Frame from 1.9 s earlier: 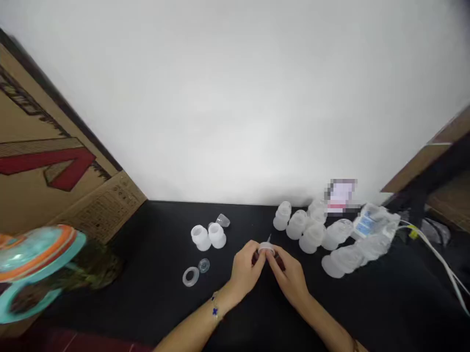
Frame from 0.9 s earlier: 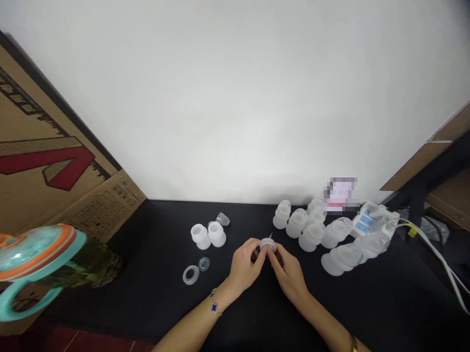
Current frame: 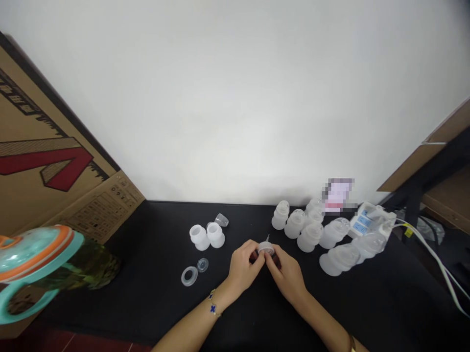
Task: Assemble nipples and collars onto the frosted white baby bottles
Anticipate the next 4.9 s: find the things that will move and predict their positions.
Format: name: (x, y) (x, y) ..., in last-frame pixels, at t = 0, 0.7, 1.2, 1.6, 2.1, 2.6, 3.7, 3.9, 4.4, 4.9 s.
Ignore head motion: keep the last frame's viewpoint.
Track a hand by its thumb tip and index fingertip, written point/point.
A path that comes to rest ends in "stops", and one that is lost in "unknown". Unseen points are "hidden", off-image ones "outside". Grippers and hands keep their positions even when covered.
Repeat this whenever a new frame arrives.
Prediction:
left hand: (262, 251)/(261, 258) (261, 252)/(259, 261) (261, 253)/(260, 261) (261, 252)/(259, 261) (261, 252)/(258, 263) (261, 251)/(258, 262) (261, 249)/(258, 260) (260, 249)/(258, 260) (259, 248)/(261, 253) (262, 248)/(263, 245)
right hand: (267, 253)/(264, 253) (266, 254)/(264, 253) (265, 254)/(265, 254) (265, 254)/(266, 255) (265, 254)/(266, 257) (266, 254)/(266, 257) (266, 254)/(265, 258) (266, 254)/(263, 256) (267, 253)/(264, 243) (268, 252)/(264, 246)

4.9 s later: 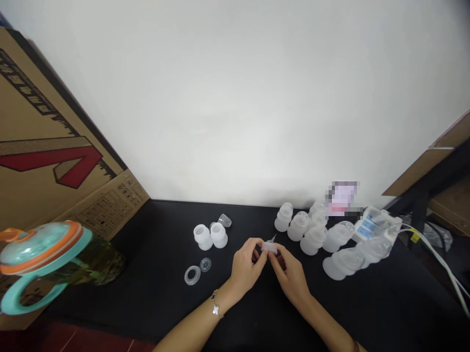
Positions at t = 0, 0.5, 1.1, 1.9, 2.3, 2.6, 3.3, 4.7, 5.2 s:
left hand: (265, 249)/(267, 247) (266, 250)/(269, 249) (266, 251)/(268, 254) (266, 251)/(266, 256) (266, 252)/(265, 258) (266, 252)/(264, 258) (265, 252)/(263, 260) stops
right hand: (271, 253)/(267, 247) (271, 253)/(266, 248) (271, 253)/(267, 252) (270, 253)/(269, 256) (269, 254)/(269, 259) stops

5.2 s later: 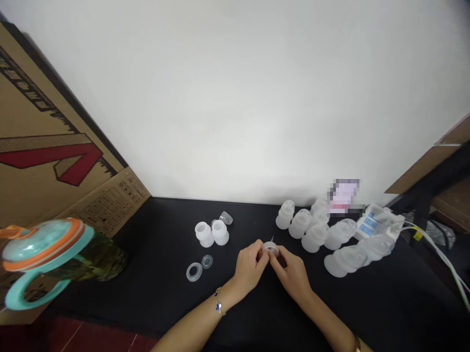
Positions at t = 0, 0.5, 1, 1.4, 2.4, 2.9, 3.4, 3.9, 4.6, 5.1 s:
left hand: (266, 249)/(262, 259) (268, 248)/(265, 258) (267, 250)/(264, 261) (268, 253)/(264, 262) (268, 254)/(264, 263) (266, 250)/(267, 255) (268, 246)/(268, 246) stops
right hand: (270, 253)/(272, 259) (271, 252)/(274, 262) (268, 253)/(276, 266) (270, 256)/(281, 267) (270, 255)/(279, 268) (272, 252)/(273, 238) (272, 251)/(270, 239) stops

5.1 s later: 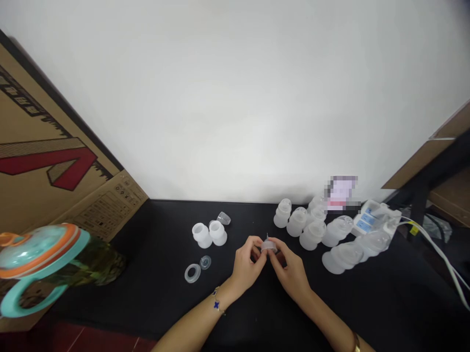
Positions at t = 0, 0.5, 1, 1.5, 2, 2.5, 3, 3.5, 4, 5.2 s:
translucent collar with clear nipple: (269, 244) (269, 247) (269, 247) (268, 247) (269, 247) (269, 247) (269, 247) (269, 247) (268, 251) (267, 254)
right hand: (271, 252)/(268, 240) (271, 252)/(268, 241) (271, 253)/(267, 242) (270, 252)/(267, 242) (270, 253)/(267, 243) (270, 253)/(267, 244) (270, 253)/(267, 244) (269, 253)/(267, 245) (270, 251)/(267, 246) (269, 251)/(265, 250)

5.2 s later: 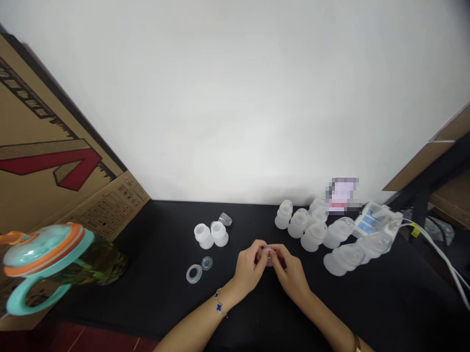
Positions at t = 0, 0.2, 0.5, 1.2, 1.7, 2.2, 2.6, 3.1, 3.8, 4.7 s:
translucent collar with clear nipple: (269, 255) (269, 255) (268, 254) (268, 253) (265, 254) (263, 249) (263, 252) (270, 249) (271, 250) (270, 242)
left hand: (267, 250)/(269, 251) (267, 250)/(269, 251) (266, 252)/(269, 250) (265, 253)/(268, 252) (261, 257)/(261, 255) (264, 243)/(258, 248) (266, 247)/(262, 251) (263, 244)/(266, 238) (277, 257)/(271, 242) (258, 240)/(262, 229)
right hand: (271, 252)/(267, 251) (271, 252)/(267, 251) (271, 252)/(266, 250) (271, 254)/(266, 250) (268, 258)/(262, 251) (273, 250)/(278, 232) (270, 249)/(266, 244) (276, 243)/(274, 244) (275, 244)/(276, 244) (284, 235)/(269, 235)

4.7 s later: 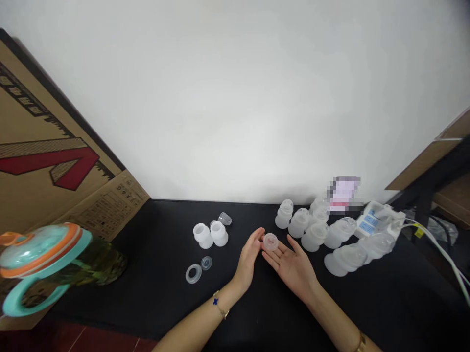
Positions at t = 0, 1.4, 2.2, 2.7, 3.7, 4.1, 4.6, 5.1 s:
translucent collar with clear nipple: (270, 242) (271, 242) (272, 243) (274, 242) (275, 243) (278, 243) stops
frosted white baby bottle: (219, 234) (219, 234) (219, 234) (231, 235) (255, 237) (255, 229) (250, 233) (253, 235)
left hand: (258, 240)/(262, 228) (250, 231)/(267, 232) (253, 234)/(261, 227) (235, 224)/(225, 209) (261, 249)/(255, 228) (260, 237)/(258, 227) (239, 222)/(254, 222) (242, 224)/(257, 225)

